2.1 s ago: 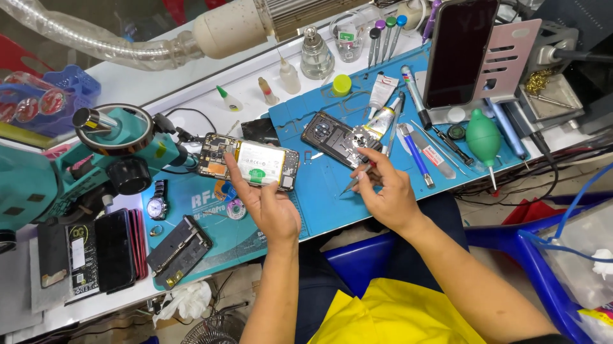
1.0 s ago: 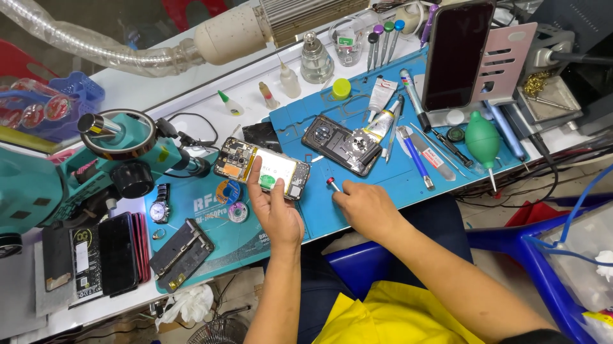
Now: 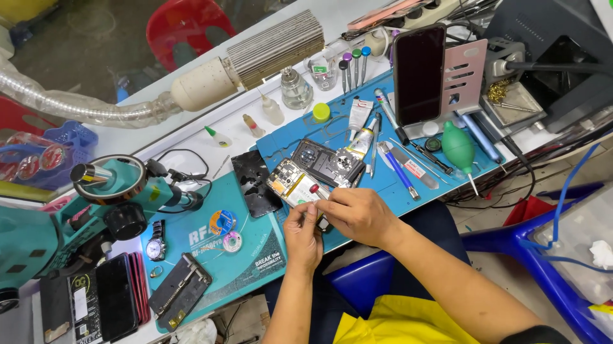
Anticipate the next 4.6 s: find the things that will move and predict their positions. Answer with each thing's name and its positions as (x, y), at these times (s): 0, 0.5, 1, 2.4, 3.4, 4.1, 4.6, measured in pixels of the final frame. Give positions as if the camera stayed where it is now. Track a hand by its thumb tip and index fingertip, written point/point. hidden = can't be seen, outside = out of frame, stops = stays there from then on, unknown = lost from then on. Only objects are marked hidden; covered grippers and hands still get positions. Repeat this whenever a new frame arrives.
silver screwdriver with red cap: (318, 194) (510, 129) (483, 141) (384, 183) (339, 200) (339, 198) (347, 194)
left hand: (312, 203)/(317, 205) (312, 205)/(314, 201) (309, 206)/(312, 203) (305, 200)/(313, 202) (307, 200)/(315, 203) (315, 202)/(319, 205) (307, 197)/(315, 192)
right hand: (325, 201)/(316, 205) (511, 126)/(528, 120) (487, 139)/(490, 143) (375, 179)/(393, 169) (336, 200)/(339, 189) (336, 197)/(339, 181) (339, 192)/(345, 168)

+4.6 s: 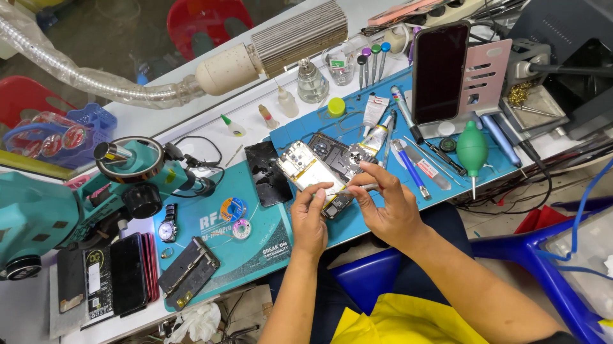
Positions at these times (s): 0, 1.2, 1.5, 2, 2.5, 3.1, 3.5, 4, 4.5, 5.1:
opened smartphone with exposed battery: (314, 178) (305, 172) (294, 172) (292, 172) (265, 173) (280, 181) (317, 176) (310, 174) (307, 173) (293, 171)
silver screwdriver with red cap: (362, 188) (348, 189) (342, 187) (343, 183) (363, 169) (364, 170) (370, 166) (373, 166) (364, 169) (334, 207)
left hand: (320, 190)/(329, 185) (304, 196)/(303, 163) (296, 197)/(292, 164) (298, 197)/(292, 165) (266, 193)/(264, 161) (284, 191)/(283, 173) (319, 184)/(324, 176) (323, 181)/(326, 180) (324, 186)/(325, 184) (283, 183)/(304, 161)
right hand: (354, 186)/(362, 162) (351, 191)/(342, 167) (345, 186)/(341, 171) (343, 186)/(339, 163) (361, 169)/(363, 162) (362, 169)/(365, 161) (380, 162)/(388, 148) (382, 162)/(390, 147) (362, 167)/(376, 146) (333, 205)/(334, 186)

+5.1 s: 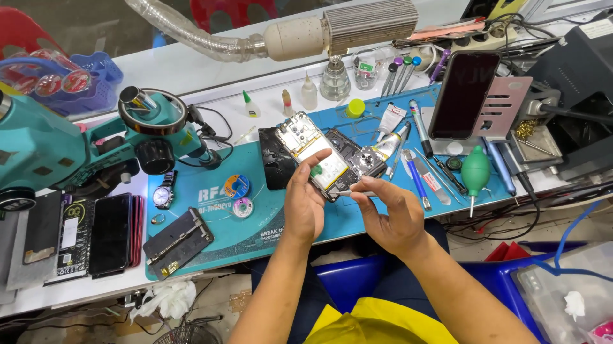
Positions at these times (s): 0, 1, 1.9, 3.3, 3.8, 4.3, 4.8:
opened smartphone with exposed battery: (315, 156) (311, 158) (303, 157) (318, 171) (324, 170) (318, 165) (316, 163)
silver screwdriver with red cap: (356, 194) (347, 196) (344, 193) (382, 168) (381, 174) (380, 178) (384, 183)
left hand: (305, 164)/(326, 148) (308, 170)/(319, 146) (299, 174)/(302, 144) (329, 180)/(329, 169) (336, 183)/(334, 181) (335, 182)/(334, 181) (296, 171)/(319, 160)
right hand: (354, 193)/(363, 174) (348, 195)/(349, 186) (340, 192)/(338, 177) (398, 162)/(399, 148) (396, 167)/(397, 151) (382, 176)/(397, 157) (386, 183)/(403, 161)

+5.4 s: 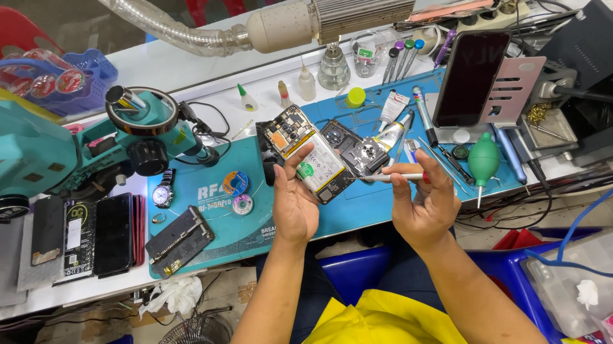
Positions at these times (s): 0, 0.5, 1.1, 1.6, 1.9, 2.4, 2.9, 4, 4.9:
opened smartphone with exposed battery: (308, 154) (305, 152) (302, 154) (296, 159) (297, 160) (304, 163) (293, 165) (321, 184) (343, 186)
silver screwdriver with red cap: (395, 177) (373, 188) (350, 192) (355, 188) (356, 188) (356, 191) (407, 148) hidden (430, 161)
black motherboard cover plate: (368, 155) (368, 155) (368, 155) (368, 155) (368, 155) (368, 155) (368, 155) (378, 146) (338, 162)
left hand: (273, 166)/(307, 143) (278, 167)/(304, 138) (280, 167)/(300, 135) (279, 170)/(290, 139) (280, 171)/(288, 140) (288, 174)/(294, 143) (284, 174)/(284, 150) (310, 186)/(306, 163) (337, 185)/(335, 161)
right hand: (399, 175)/(420, 151) (372, 188)/(382, 167) (351, 193)/(343, 177) (354, 188)/(348, 173) (355, 187)/(359, 175) (354, 191)/(356, 179) (406, 158)/(431, 125) (384, 143)/(391, 141) (351, 161)/(355, 155)

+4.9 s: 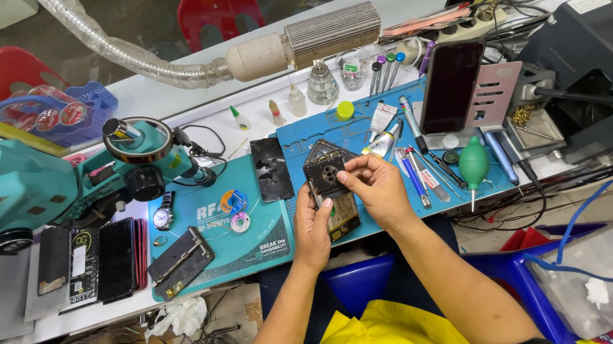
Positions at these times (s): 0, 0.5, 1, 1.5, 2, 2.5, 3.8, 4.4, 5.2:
opened smartphone with exposed battery: (333, 199) (334, 200) (335, 201) (334, 201) (335, 203) (335, 207) (347, 212) (324, 205) (294, 201)
black motherboard cover plate: (327, 176) (327, 177) (329, 177) (329, 179) (328, 179) (328, 182) (340, 186) (317, 180) (281, 178)
green rubber air blower: (474, 162) (474, 162) (474, 162) (474, 162) (474, 162) (474, 162) (389, 179) (478, 157) (475, 171)
left hand: (327, 199)/(324, 175) (325, 199)/(324, 176) (326, 200)/(327, 178) (320, 196)/(326, 180) (314, 193)/(326, 181) (323, 194)/(328, 188) (333, 198)/(334, 198) (308, 190)/(313, 184) (275, 189)/(276, 179)
right hand: (340, 173)/(344, 167) (342, 174)/(346, 168) (342, 174)/(347, 169) (340, 176)/(348, 173) (340, 177)/(347, 173) (340, 181)/(347, 172) (441, 122)/(389, 169) (511, 128)/(489, 147) (419, 174)/(419, 169)

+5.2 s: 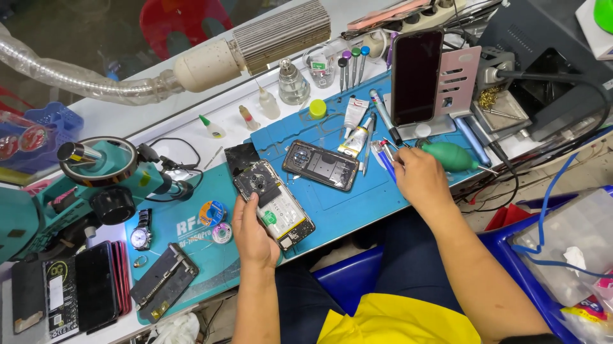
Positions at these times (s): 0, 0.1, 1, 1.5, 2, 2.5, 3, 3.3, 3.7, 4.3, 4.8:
opened smartphone with exposed battery: (274, 204) (274, 206) (313, 217) (317, 216) (317, 216) (318, 219) (319, 219) (318, 220) (316, 220) (311, 221) (311, 223)
silver screwdriver with red cap: (389, 153) (391, 152) (325, 181) (318, 184) (306, 187) (298, 188) (295, 188) (295, 184) (288, 200) (321, 165) (319, 164)
black motherboard cover plate: (258, 183) (258, 184) (304, 194) (308, 194) (305, 195) (300, 196) stops
left hand: (253, 194)/(254, 184) (253, 195)/(254, 184) (298, 202)/(295, 188) (303, 203)/(299, 188) (305, 202)/(299, 186) (304, 204)/(300, 185) (303, 205)/(299, 185) (301, 205)/(294, 186) (303, 205)/(296, 183) (292, 208)/(287, 186) (291, 209)/(288, 189)
right hand: (397, 164)/(396, 160) (397, 163)/(393, 156) (327, 186)/(331, 168) (318, 188)/(317, 170) (309, 190)/(304, 174) (292, 184)/(277, 165) (293, 182)/(276, 168) (290, 181)/(278, 169) (290, 188)/(279, 178) (323, 183)/(312, 177) (314, 183)/(306, 184)

